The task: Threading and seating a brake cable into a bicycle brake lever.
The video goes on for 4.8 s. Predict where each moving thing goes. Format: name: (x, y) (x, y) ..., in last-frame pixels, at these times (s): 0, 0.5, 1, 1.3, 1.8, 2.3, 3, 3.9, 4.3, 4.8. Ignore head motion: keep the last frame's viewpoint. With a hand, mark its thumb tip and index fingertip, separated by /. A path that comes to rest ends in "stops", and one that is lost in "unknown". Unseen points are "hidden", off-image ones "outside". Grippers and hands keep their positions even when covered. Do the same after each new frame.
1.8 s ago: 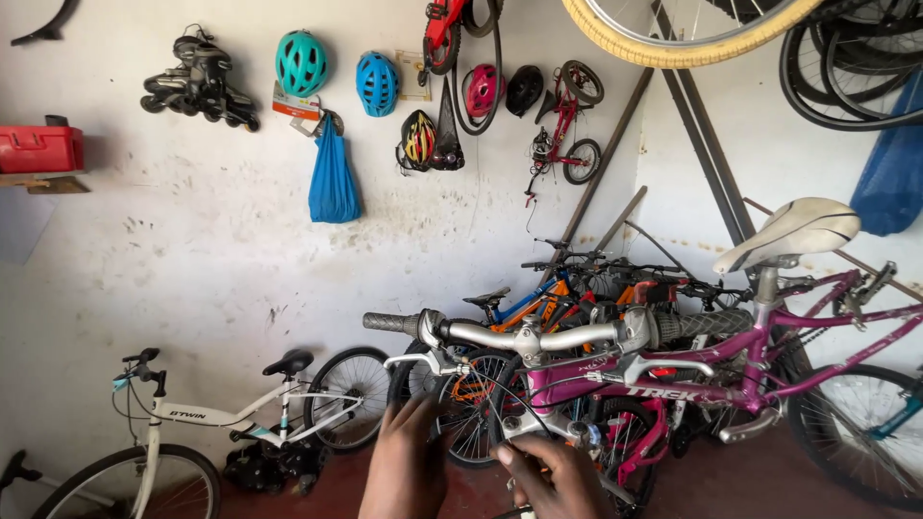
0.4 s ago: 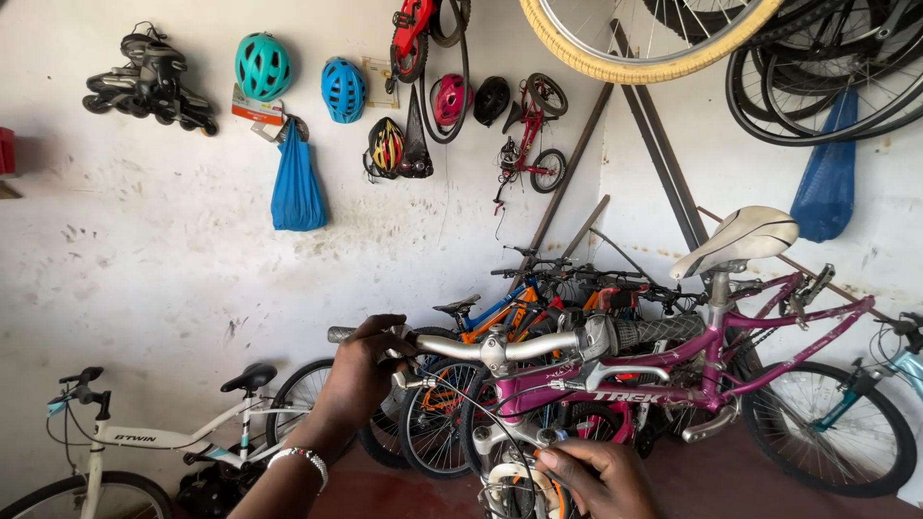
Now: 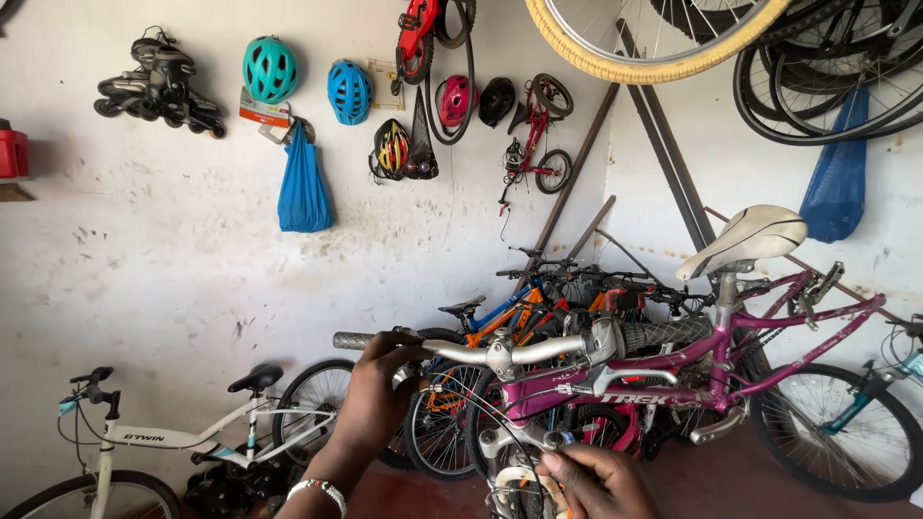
brake cable with black housing: (512, 432) (507, 422) (498, 420) (470, 457) (436, 465) (441, 463) (459, 455) (426, 360) (402, 459) (413, 470)
silver handlebar of the purple Trek bicycle: (499, 356) (501, 346) (502, 346) (500, 345) (498, 340) (499, 338) (496, 340) (496, 340) (505, 347) (506, 360)
left hand: (427, 382)/(431, 348) (415, 351)/(436, 372) (429, 367)/(433, 371) (438, 367)/(441, 379) (407, 355)/(416, 370) (420, 348)/(418, 365) (416, 343)/(418, 363) (420, 348)/(419, 376) (398, 351)/(391, 314) (418, 394)/(391, 356)
right hand: (549, 457)/(536, 475) (539, 486)/(526, 490) (502, 494)/(502, 499) (440, 398)/(447, 376) (425, 365)/(426, 363) (435, 363)/(434, 359) (429, 370)/(428, 375) (429, 364)/(424, 347) (431, 365)/(419, 350) (435, 391)/(426, 374)

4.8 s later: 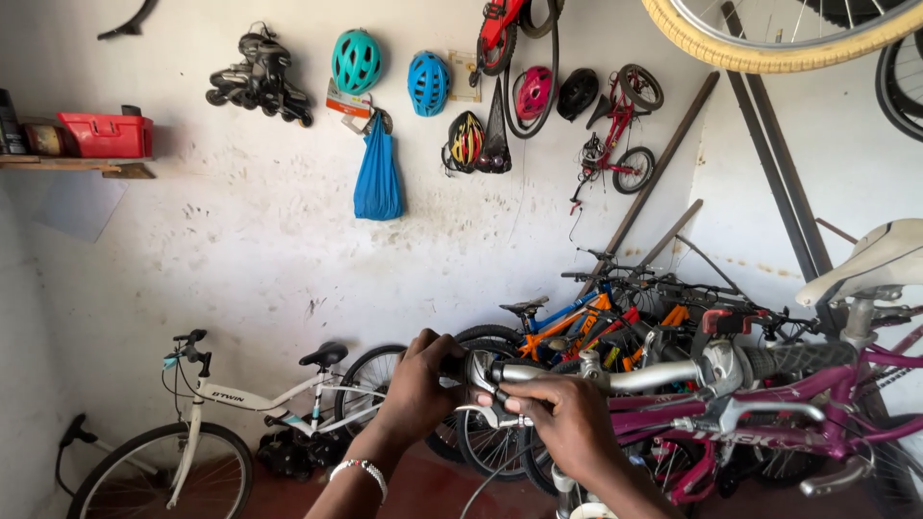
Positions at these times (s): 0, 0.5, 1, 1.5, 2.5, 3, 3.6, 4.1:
brake cable with black housing: (483, 484) (500, 487) (446, 493) (483, 480) (485, 501) (485, 502) outside outside
silver handlebar of the purple Trek bicycle: (591, 379) (594, 374) (597, 381) (608, 383) (612, 387) (612, 388) (615, 395) (614, 399)
left hand: (492, 403)/(464, 358) (509, 401)/(505, 389) (522, 416)/(517, 399) (533, 431)/(534, 409) (544, 425)/(544, 419) (539, 437)/(536, 421) (536, 442)/(536, 428) (542, 433)/(540, 428)
right hand: (510, 403)/(502, 383) (514, 404)/(514, 394) (522, 416)/(522, 410) (526, 436)/(539, 426) (540, 422)/(537, 429) (552, 440)/(540, 430) (555, 453)/(542, 442) (547, 452)/(540, 454)

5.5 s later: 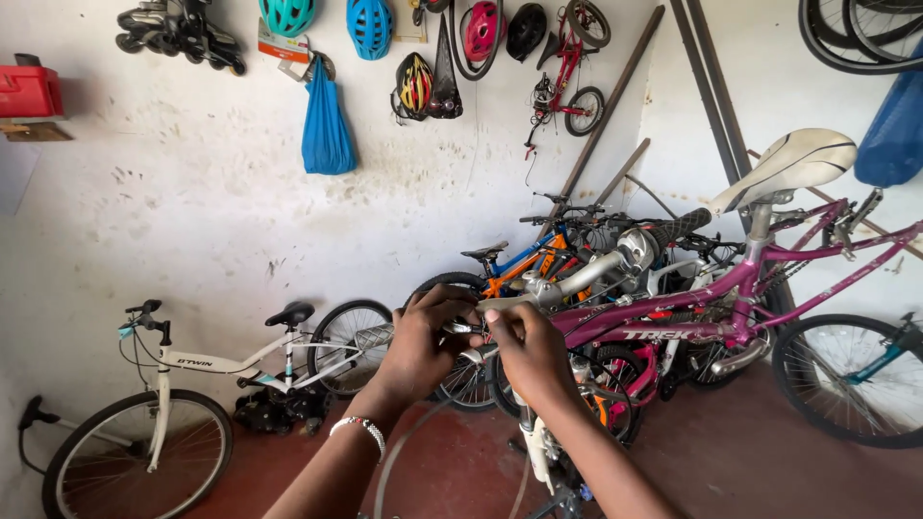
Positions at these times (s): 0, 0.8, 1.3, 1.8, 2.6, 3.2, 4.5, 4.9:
brake cable with black housing: (411, 430) (488, 343) (495, 344) (497, 343) (425, 428) (497, 343) (459, 407) (488, 472)
left hand: (483, 335)/(477, 324) (488, 329)/(482, 337) (494, 330)/(488, 346) (489, 327)/(484, 343) (491, 330)/(483, 329) (490, 319)/(479, 332) (486, 325)/(489, 331) (467, 313)/(457, 301)
right hand: (491, 312)/(494, 323) (499, 315)/(490, 317) (502, 322)/(493, 322) (506, 319)/(497, 320) (501, 321)/(492, 318) (505, 330)/(497, 329) (499, 343)/(496, 329) (510, 406)/(515, 386)

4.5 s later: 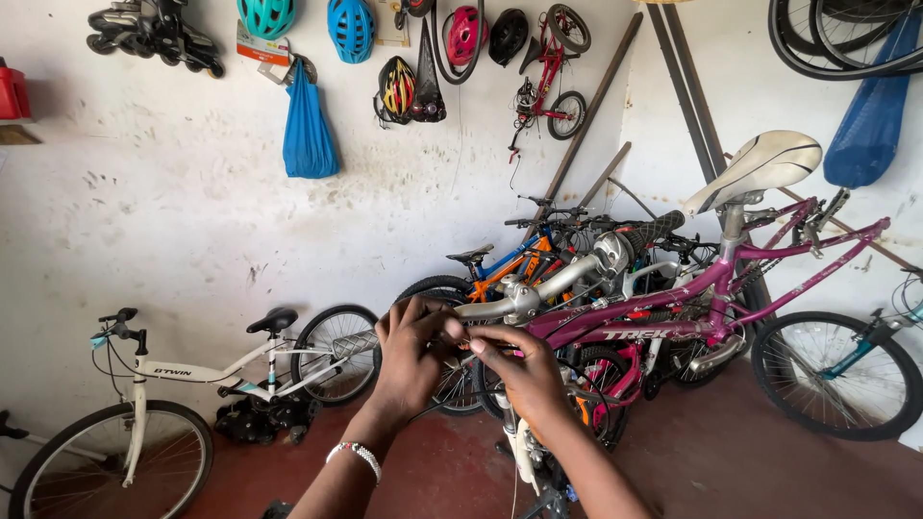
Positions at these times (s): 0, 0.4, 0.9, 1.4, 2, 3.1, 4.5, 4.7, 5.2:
brake cable with black housing: (433, 408) (463, 473) (526, 460) (486, 449) (484, 460) (492, 469) (481, 471) stops
left hand: (460, 325)/(464, 330) (440, 313)/(429, 301) unknown
right hand: (472, 342)/(470, 328) (485, 406)/(490, 385) (514, 473)/(508, 495) outside outside (457, 419)/(444, 433) (480, 410)/(462, 426) (500, 410)/(477, 422) (479, 486)/(481, 509)

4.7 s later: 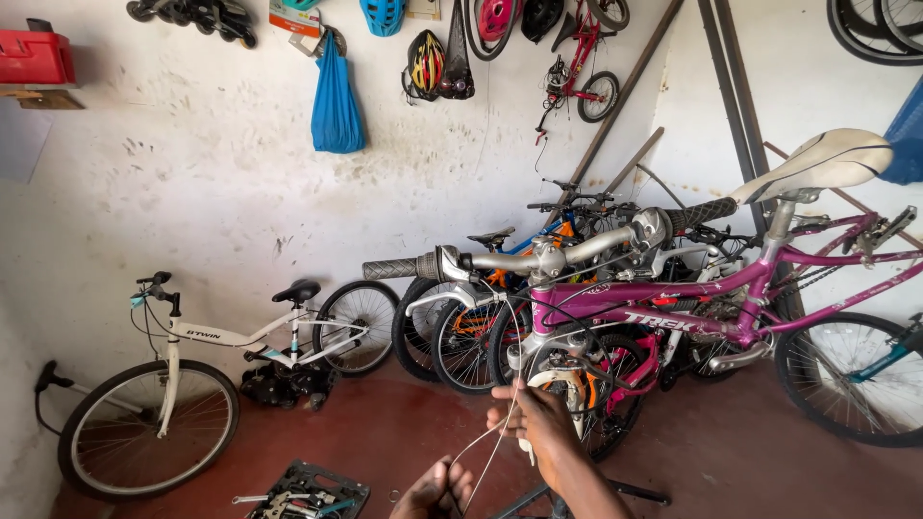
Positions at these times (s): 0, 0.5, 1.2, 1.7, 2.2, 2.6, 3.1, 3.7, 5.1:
brake cable with black housing: (490, 440) (496, 434) (480, 427) (475, 425) (476, 423) (471, 420) (477, 422) (478, 425) (435, 388)
left hand: (439, 473)/(447, 462) (410, 440)/(410, 427) (475, 422)/(474, 403) (463, 411)/(473, 422) (469, 413)/(477, 433) (460, 435)/(478, 438) (476, 431)/(492, 440) (485, 444)/(493, 440) (417, 431)/(422, 400)
right hand: (518, 381)/(495, 392) (495, 451)/(495, 472) (476, 401)/(468, 413) (483, 394)/(481, 396) (476, 397)/(481, 404) (483, 400)/(483, 407) (490, 397)/(492, 399) (520, 386)/(526, 394) (496, 401)/(484, 429)

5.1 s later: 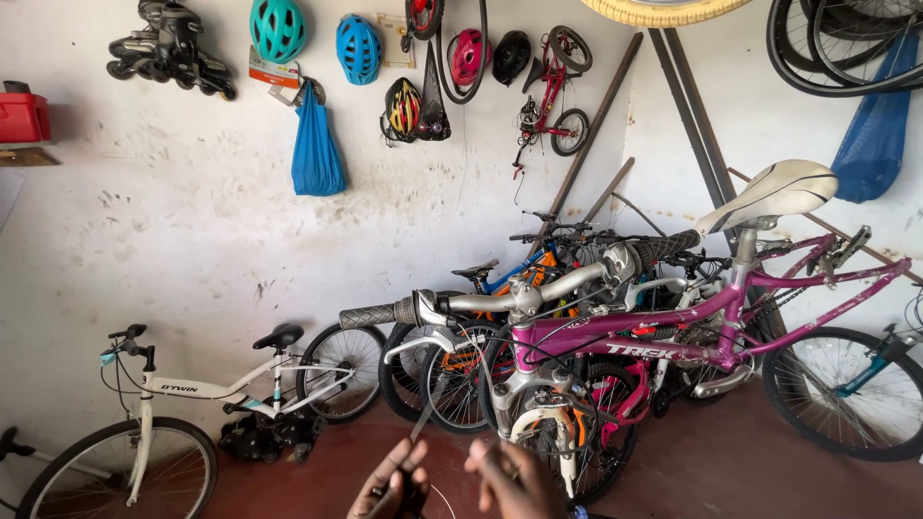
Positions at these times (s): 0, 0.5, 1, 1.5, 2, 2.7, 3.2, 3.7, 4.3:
brake cable with black housing: (418, 432) (392, 434) (405, 461) (499, 329) (456, 366) (434, 439) (472, 410) (474, 424) (454, 426)
left hand: (400, 480)/(405, 445) (265, 407)/(250, 377) (392, 388)/(410, 378) (471, 324)/(478, 321) (465, 295)/(478, 308) (457, 300)/(474, 316) (450, 287)/(470, 303) (449, 293)/(469, 301) (454, 299)/(471, 298)

